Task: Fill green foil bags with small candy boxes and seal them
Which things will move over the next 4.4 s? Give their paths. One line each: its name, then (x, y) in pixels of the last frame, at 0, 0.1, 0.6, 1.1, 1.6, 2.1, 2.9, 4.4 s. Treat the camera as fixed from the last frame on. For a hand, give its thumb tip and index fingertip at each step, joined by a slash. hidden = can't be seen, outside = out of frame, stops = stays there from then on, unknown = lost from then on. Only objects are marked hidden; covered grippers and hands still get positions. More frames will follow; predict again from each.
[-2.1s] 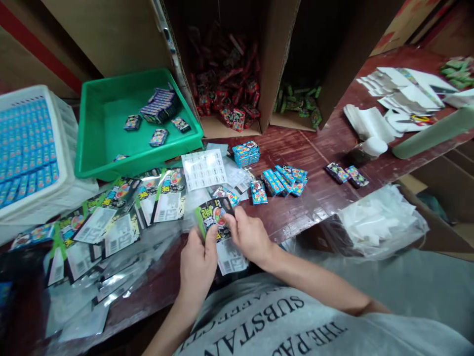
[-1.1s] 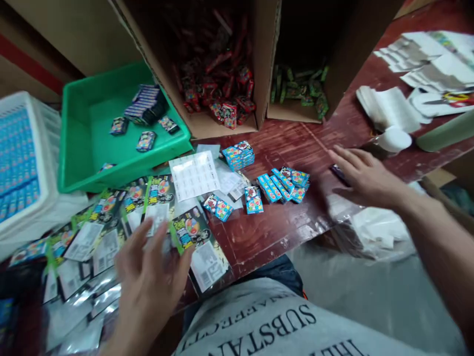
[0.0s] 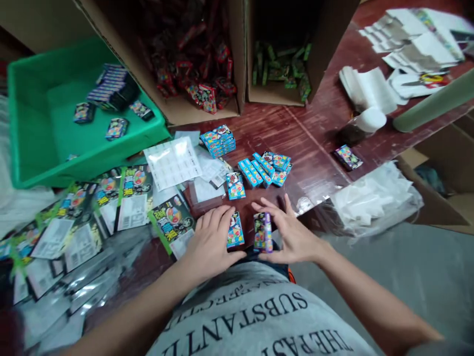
green foil bag: (174, 225) (174, 225) (174, 225) (174, 225) (174, 225) (174, 225) (193, 235) (209, 247)
blue candy box: (235, 229) (236, 231) (235, 218) (235, 218) (235, 218) (235, 218) (235, 218) (233, 231)
purple candy box: (263, 231) (256, 230) (251, 217) (251, 217) (251, 217) (251, 217) (251, 217) hidden
red candy box: hidden hidden hidden hidden (212, 95) (287, 216) (272, 207) (272, 207)
green candy box: hidden hidden hidden hidden (278, 81) (304, 191) (290, 201) (289, 198)
left hand: (241, 248)/(235, 210) (247, 252)/(240, 207) (246, 246)/(242, 200) unknown
right hand: (268, 255)/(261, 209) (257, 256)/(255, 210) (264, 247)/(260, 202) (256, 82)/(268, 51) (285, 81)/(282, 66) (313, 219)/(303, 204) (293, 217)/(282, 200) (243, 248)/(228, 222)

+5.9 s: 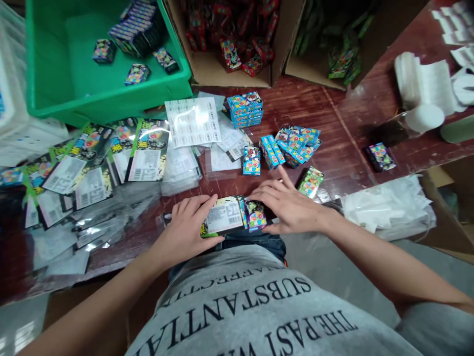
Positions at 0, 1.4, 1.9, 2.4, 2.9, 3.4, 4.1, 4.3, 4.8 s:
green foil bag: (221, 216) (242, 207) (241, 206) (239, 213) (211, 185) (186, 209) (170, 197) (170, 194) (168, 197)
purple candy box: (256, 215) (257, 204) hidden hidden hidden hidden hidden hidden hidden
red candy box: hidden (281, 198) (259, 201) hidden hidden hidden hidden hidden hidden
green candy box: (310, 182) hidden (281, 196) (271, 210) hidden hidden hidden hidden hidden
left hand: (220, 234)/(219, 197) (236, 225)/(239, 191) (238, 224)/(240, 189) (236, 232)/(242, 194) (225, 207)/(199, 170) (193, 192)/(188, 174) (167, 174)/(170, 171) (166, 170)/(164, 160) (172, 178)/(179, 179)
right hand: (263, 227)/(252, 198) (286, 217)/(274, 189) (272, 224)/(267, 181) (280, 227)/(267, 201) (243, 201)/(241, 165) (215, 184)/(214, 169) (201, 171)/(198, 164) (203, 169)/(209, 158) (202, 175)/(194, 165)

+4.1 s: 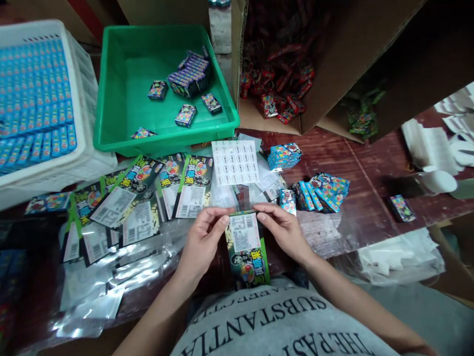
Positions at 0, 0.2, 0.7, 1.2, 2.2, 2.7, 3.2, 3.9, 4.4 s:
green foil bag: (247, 249) (248, 248) (251, 253) (249, 252) (248, 237) (252, 242) (253, 245) (260, 243) (262, 259)
white sticker sheet: (235, 162) (235, 162) (235, 162) (235, 162) (235, 166) (236, 168) (240, 164) (246, 169) (246, 169)
left hand: (229, 218)/(226, 213) (229, 215)/(221, 201) (235, 224)/(236, 223) (238, 226)/(237, 223) (244, 209)/(242, 209) (246, 209)/(243, 208) (247, 209)/(243, 208) (253, 215)/(252, 214) (262, 233)/(253, 223)
right hand: (259, 217)/(255, 209) (262, 216)/(266, 205) (264, 223)/(259, 214) (257, 218)/(258, 221) (230, 143)/(231, 146) (234, 145)/(235, 149) (243, 146)/(244, 153) (265, 210)/(251, 170) (264, 222)/(260, 187)

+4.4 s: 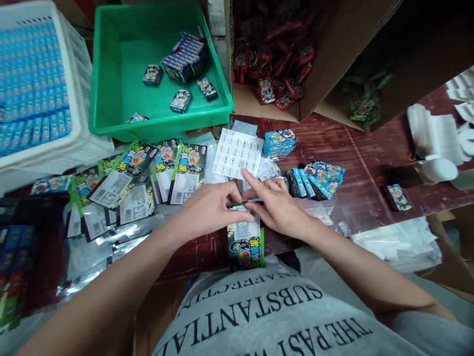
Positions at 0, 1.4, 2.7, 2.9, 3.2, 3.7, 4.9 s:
green foil bag: (245, 237) (253, 233) (251, 248) (252, 252) (255, 252) (252, 255) outside
left hand: (248, 214)/(240, 206) (240, 223)/(228, 199) (245, 222)/(245, 219) (246, 223)/(246, 221) (250, 232)/(251, 226) (250, 230)/(252, 226) outside
right hand: (250, 204)/(245, 168) (269, 211)/(286, 168) (261, 218)/(267, 179) (268, 231)/(266, 192) (279, 232)/(272, 207) (260, 226)/(260, 218) (144, 235)/(131, 220)

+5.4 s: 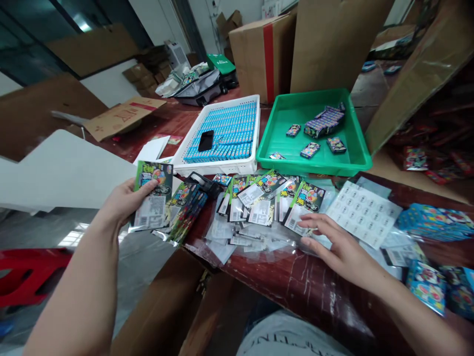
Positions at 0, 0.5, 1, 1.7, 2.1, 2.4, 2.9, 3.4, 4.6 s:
green foil bag: (152, 195) (166, 198) (180, 200) (180, 200) (180, 200) (180, 200) (180, 200) (180, 200) hidden
green foil bag: (304, 207) (304, 207) (288, 230) (333, 267) (349, 278) (318, 258) (320, 254) (326, 251) (330, 257)
left hand: (157, 181)/(157, 186) (196, 181)/(180, 179) (298, 215)/(296, 224) (336, 287)/(349, 286) (376, 304)/(362, 269) (348, 246)/(339, 238) (330, 253)/(326, 252) (339, 258)/(338, 247) (346, 245)/(332, 234)
right hand: (306, 240)/(298, 228) (314, 248)/(317, 219) (321, 286)/(301, 269) (359, 270)/(363, 256) (401, 290)/(397, 271) (354, 255)/(350, 252) (352, 265)/(353, 251) (365, 277)/(348, 251) (380, 275)/(369, 259)

